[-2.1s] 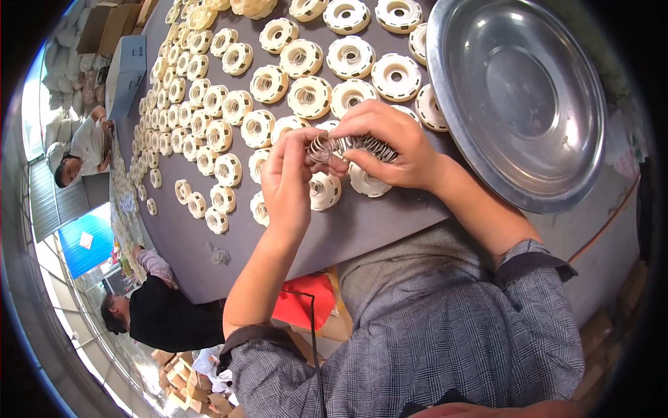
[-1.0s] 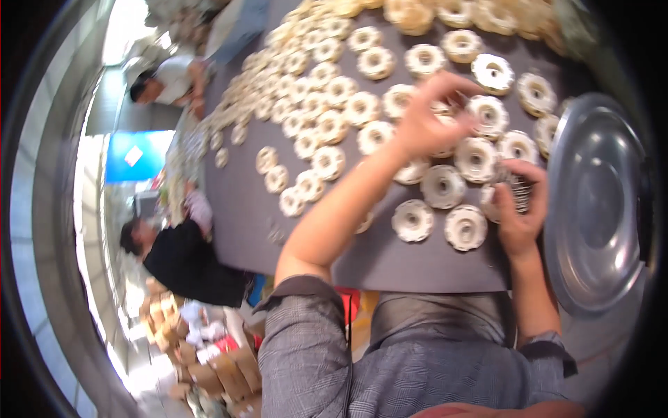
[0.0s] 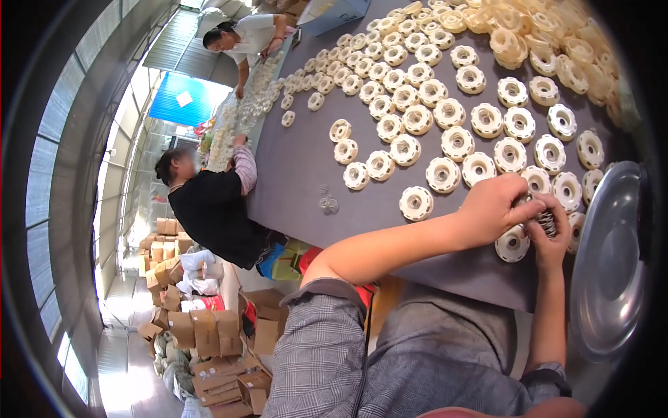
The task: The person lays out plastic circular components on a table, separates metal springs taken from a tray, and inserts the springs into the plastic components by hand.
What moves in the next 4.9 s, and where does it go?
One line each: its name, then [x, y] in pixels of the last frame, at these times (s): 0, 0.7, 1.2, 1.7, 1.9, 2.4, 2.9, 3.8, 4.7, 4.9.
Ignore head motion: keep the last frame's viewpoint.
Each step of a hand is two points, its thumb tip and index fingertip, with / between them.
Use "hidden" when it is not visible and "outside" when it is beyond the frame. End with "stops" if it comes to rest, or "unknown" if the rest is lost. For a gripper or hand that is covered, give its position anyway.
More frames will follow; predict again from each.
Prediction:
bunch of metal springs: [544, 219] [534, 225] [550, 232] [515, 230] [516, 233] [520, 221] [539, 215] [558, 208] [571, 203] [556, 215]
metal coil spring: hidden [516, 222] [505, 148] [536, 83] [533, 85] [525, 83] [533, 86] stops
metal coil spring: hidden hidden hidden hidden hidden hidden hidden hidden [535, 160] [557, 155]
left hand: [535, 208]/[519, 202] [515, 237]/[509, 209] [497, 141]/[504, 129] [535, 85]/[533, 75] [536, 86]/[535, 79] [528, 89]/[528, 79] [541, 144]/[550, 125] [555, 120]/[559, 108] [544, 157]/[540, 169] [552, 141]/[554, 146]
right hand: [529, 221]/[536, 197] [524, 228]/[529, 214] [533, 222]/[544, 207] [502, 224]/[515, 207] [501, 224]/[517, 207] [506, 217]/[522, 200] [525, 208]/[538, 194] [549, 195]/[548, 182] [557, 193]/[565, 180] [546, 207]/[559, 196]

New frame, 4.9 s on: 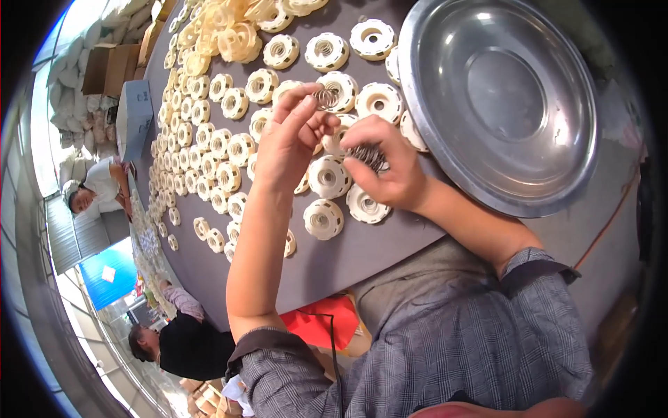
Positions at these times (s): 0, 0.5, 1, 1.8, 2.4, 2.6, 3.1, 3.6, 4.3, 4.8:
bunch of metal springs: [365, 157] [355, 170] [333, 163] [376, 279] [388, 321] [380, 294] [384, 299] [402, 341] [439, 278] [516, 59]
metal coil spring: [326, 97] [364, 40] [369, 36] stops
metal coil spring: hidden hidden hidden hidden hidden hidden hidden [379, 354] [347, 323] [319, 242]
left hand: [304, 96]/[317, 92] [364, 45]/[361, 31] [323, 189]/[310, 171] [378, 304]/[357, 302] [356, 313]/[364, 339] [370, 330]/[364, 317] [384, 327]/[371, 315] [367, 333]/[368, 355] [338, 310]/[348, 338] [329, 251]/[314, 231]
right hand: [349, 160]/[347, 141] [337, 182]/[336, 150] [325, 176]/[301, 145] [377, 294]/[355, 281] [379, 337]/[364, 330] [372, 307]/[367, 294] [383, 311]/[381, 297] [394, 358]/[383, 362] [414, 286]/[410, 292] [505, 64]/[504, 39]

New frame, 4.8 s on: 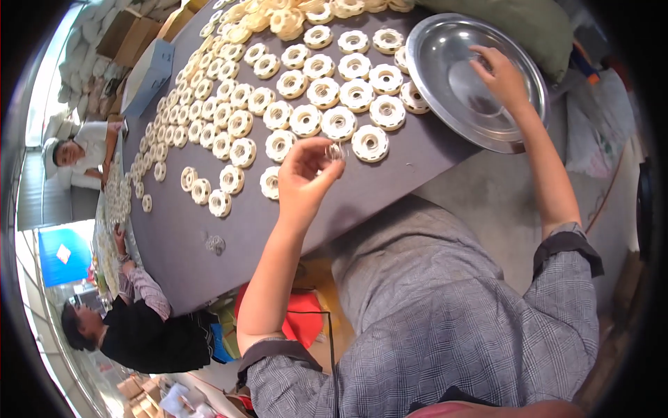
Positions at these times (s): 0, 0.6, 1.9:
metal coil spring: [334, 153] [379, 76] [392, 79]
left hand: [341, 163]/[331, 143] [380, 81]/[377, 68] [393, 86]/[385, 75]
right hand: [476, 63]/[477, 49] [556, 117]/[565, 103] [562, 83]/[568, 80]

